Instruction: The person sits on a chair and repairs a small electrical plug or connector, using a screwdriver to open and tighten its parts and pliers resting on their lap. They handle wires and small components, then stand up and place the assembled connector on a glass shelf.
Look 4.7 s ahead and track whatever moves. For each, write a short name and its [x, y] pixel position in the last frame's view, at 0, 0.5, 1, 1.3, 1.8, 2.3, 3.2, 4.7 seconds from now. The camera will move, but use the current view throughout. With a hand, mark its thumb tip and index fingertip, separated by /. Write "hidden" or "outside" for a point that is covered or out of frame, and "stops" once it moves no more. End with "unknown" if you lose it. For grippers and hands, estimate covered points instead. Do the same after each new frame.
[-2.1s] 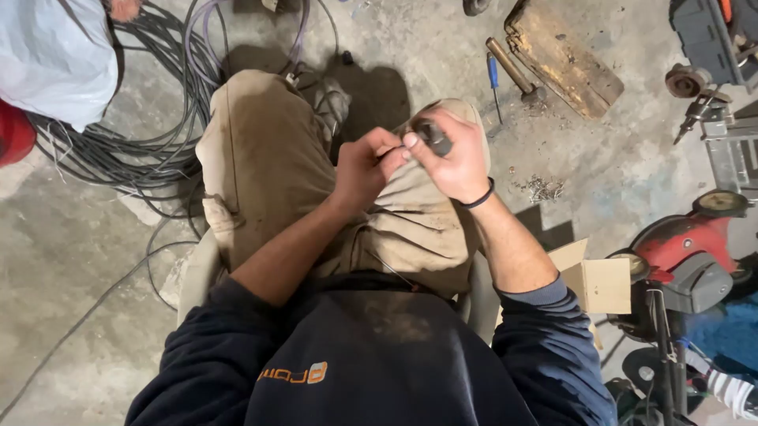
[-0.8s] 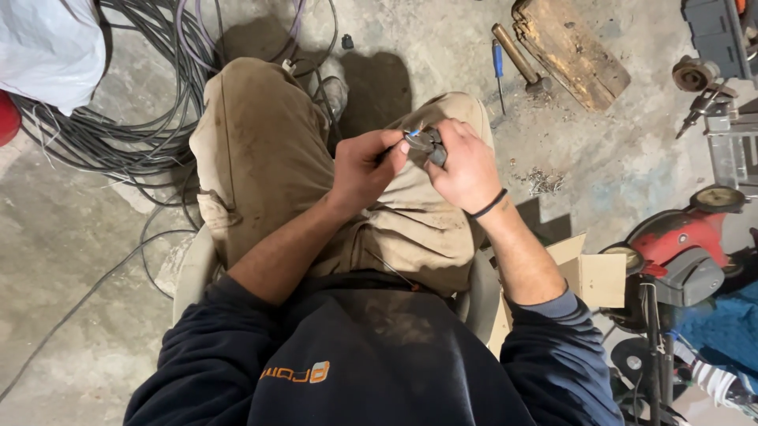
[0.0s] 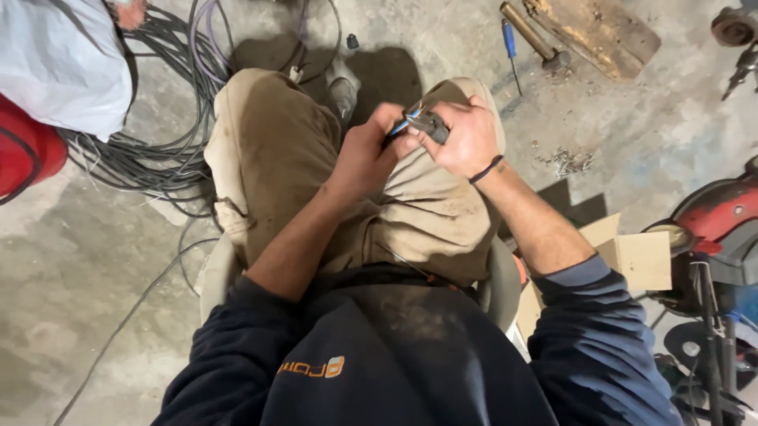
red and black cutting pliers: [430, 125] [420, 126] [419, 121] [464, 98] [500, 156] [522, 138] [555, 147] [454, 163]
black cable with stripped wire ends: [397, 129] [391, 114] [382, 113] [363, 107] [384, 103] [383, 116] [390, 116] [429, 169]
left hand: [415, 144]/[412, 134] [410, 119]/[401, 106] [396, 116]/[391, 105] [369, 108]/[372, 109] [381, 118]/[378, 91] [388, 125]/[386, 115] [387, 116]/[388, 131] [437, 180]/[438, 197]
right hand: [414, 137]/[430, 121] [400, 130]/[424, 123] [400, 132]/[426, 124] [441, 105]/[447, 104] [475, 167]/[469, 148] [507, 146]/[493, 116] [543, 144]/[556, 125] [440, 168]/[444, 139]

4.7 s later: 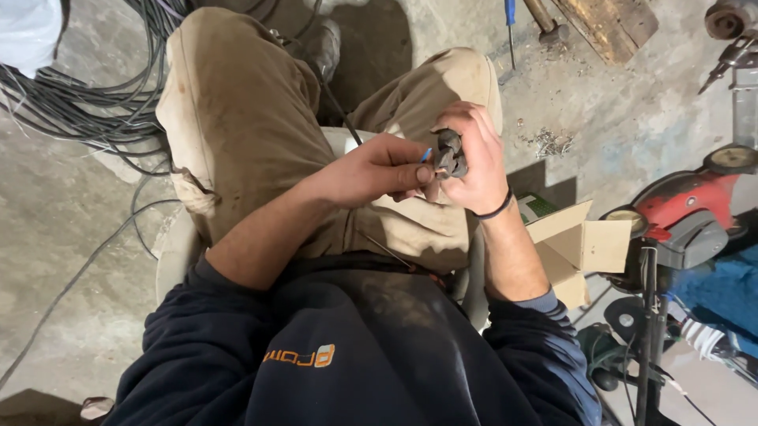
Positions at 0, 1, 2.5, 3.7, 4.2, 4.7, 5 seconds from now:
red and black cutting pliers: [449, 154] [458, 152] [447, 155] [413, 280] [414, 280] [461, 250] [495, 211]
black cable with stripped wire ends: [422, 161] [439, 165] [425, 170] [403, 297] [407, 301] [378, 263] [377, 257]
left hand: [429, 175]/[427, 191] [436, 175]/[433, 197] [429, 183]/[429, 183] [408, 303]/[399, 296] [411, 311]/[404, 305] [376, 277]/[387, 283] [368, 258]/[368, 267]
right hand: [433, 156]/[441, 127] [427, 147]/[451, 120] [424, 146]/[441, 123] [395, 274]/[406, 260] [393, 288]/[403, 267] [436, 273]/[439, 249] [466, 231]/[461, 211]

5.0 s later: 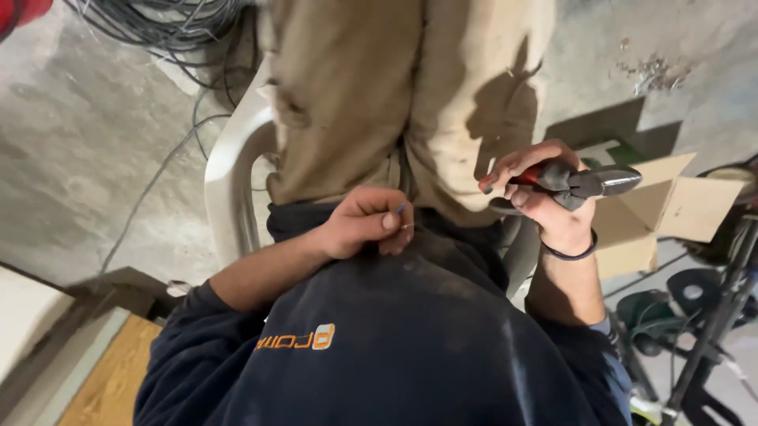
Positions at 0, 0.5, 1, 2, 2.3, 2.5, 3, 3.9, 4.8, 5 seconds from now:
red and black cutting pliers: [563, 181] [501, 160] [454, 183] [458, 187] [457, 166] [456, 158] [452, 154] [455, 185] [458, 168] [457, 181]
black cable with stripped wire ends: [400, 214] [435, 210] [436, 216] [439, 220] [437, 214] [434, 215] [429, 214] [441, 229] [432, 223] [430, 228]
left hand: [390, 215]/[390, 223] [431, 216]/[423, 223] [429, 222]/[425, 235] [432, 231]/[431, 227] [430, 217]/[428, 223] [428, 208]/[428, 227] [425, 203]/[423, 225] [431, 232]/[435, 223] [430, 211]/[420, 227] [430, 217]/[418, 234]
right hand: [516, 199]/[516, 173] [494, 158]/[503, 121] [426, 195]/[444, 144] [427, 177]/[448, 160] [432, 146]/[440, 129] [440, 134]/[438, 119] [425, 141]/[437, 114] [427, 177]/[438, 147] [432, 153]/[445, 127] [438, 163]/[453, 143]

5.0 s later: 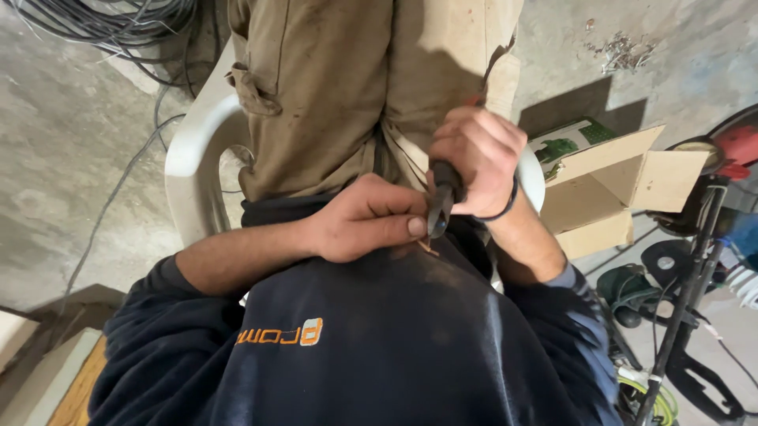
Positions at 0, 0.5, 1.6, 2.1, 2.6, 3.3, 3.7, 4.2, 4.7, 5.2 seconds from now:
red and black cutting pliers: [445, 185] [429, 265] [433, 194] stops
black cable with stripped wire ends: [423, 237] [415, 269] [386, 218] [387, 203] [384, 156] [355, 88] [383, 109] [413, 149] [420, 161] [426, 163]
orange and grey screwdriver: hidden hidden hidden hidden outside [453, 160] [457, 188] stops
left hand: [422, 227]/[411, 242] [411, 275]/[403, 268] [389, 229]/[384, 213] [380, 213]/[397, 228] [368, 171]/[398, 190] [366, 105]/[355, 128] [385, 117]/[395, 127] [412, 160]/[414, 160] [406, 173]/[419, 158] [409, 176]/[423, 160]
right hand: [425, 169]/[439, 147] [409, 261]/[423, 237] [457, 130]/[470, 112] unknown

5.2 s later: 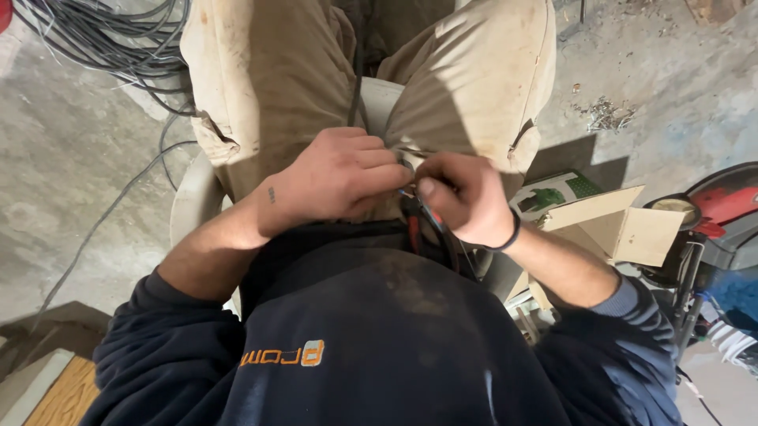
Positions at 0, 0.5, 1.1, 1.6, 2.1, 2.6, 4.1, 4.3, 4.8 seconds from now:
black cable with stripped wire ends: [407, 185] [420, 163] [520, 138] [440, 125] [443, 161] [543, 257] [559, 216] [558, 216] [548, 213]
left hand: [391, 196]/[404, 182] [414, 176]/[417, 165] [534, 134]/[506, 131] [451, 233]/[452, 223] [459, 257]/[446, 251] [538, 270]/[508, 260] [554, 220]/[561, 210] [554, 222]/[551, 210] [535, 216]/[556, 215]
right hand: [424, 184]/[422, 182] [451, 162]/[443, 155] [564, 135]/[565, 135] [528, 181]/[524, 179] [523, 207]/[522, 207] [560, 274]/[578, 262] [559, 221]/[541, 228] [569, 230]/[594, 227] [553, 225]/[547, 227]

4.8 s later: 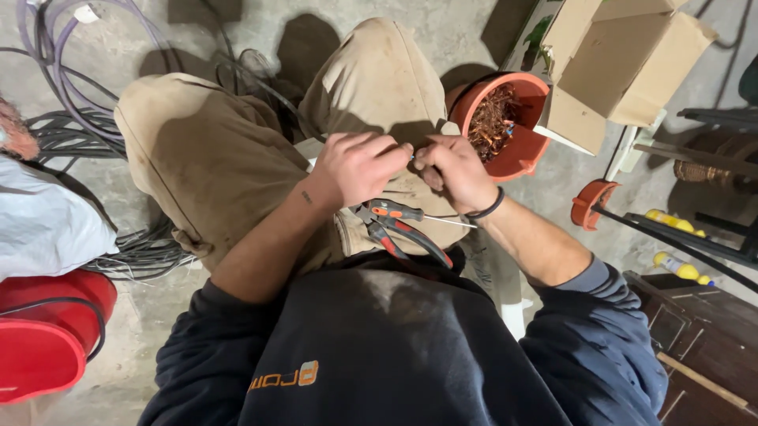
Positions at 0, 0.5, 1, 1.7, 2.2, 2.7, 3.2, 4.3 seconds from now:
black cable with stripped wire ends: [409, 151] [407, 156] [405, 150] [406, 155] [406, 149] [405, 148] [356, 101] [251, 89]
small black plug connector: outside outside outside outside outside outside outside [267, 39]
left hand: [394, 165]/[404, 152] [399, 160]/[395, 154] [396, 152]/[400, 145] [398, 157]/[401, 149] [403, 157]/[400, 149] [398, 154]/[399, 145] [363, 107]/[358, 105] [248, 81]/[267, 94]
right hand: [428, 153]/[429, 157] [428, 152]/[422, 147] [423, 153]/[430, 138] [422, 150]/[419, 167] [416, 159]/[426, 152] [429, 147]/[424, 143] [408, 97]/[412, 99] [276, 57]/[268, 45]

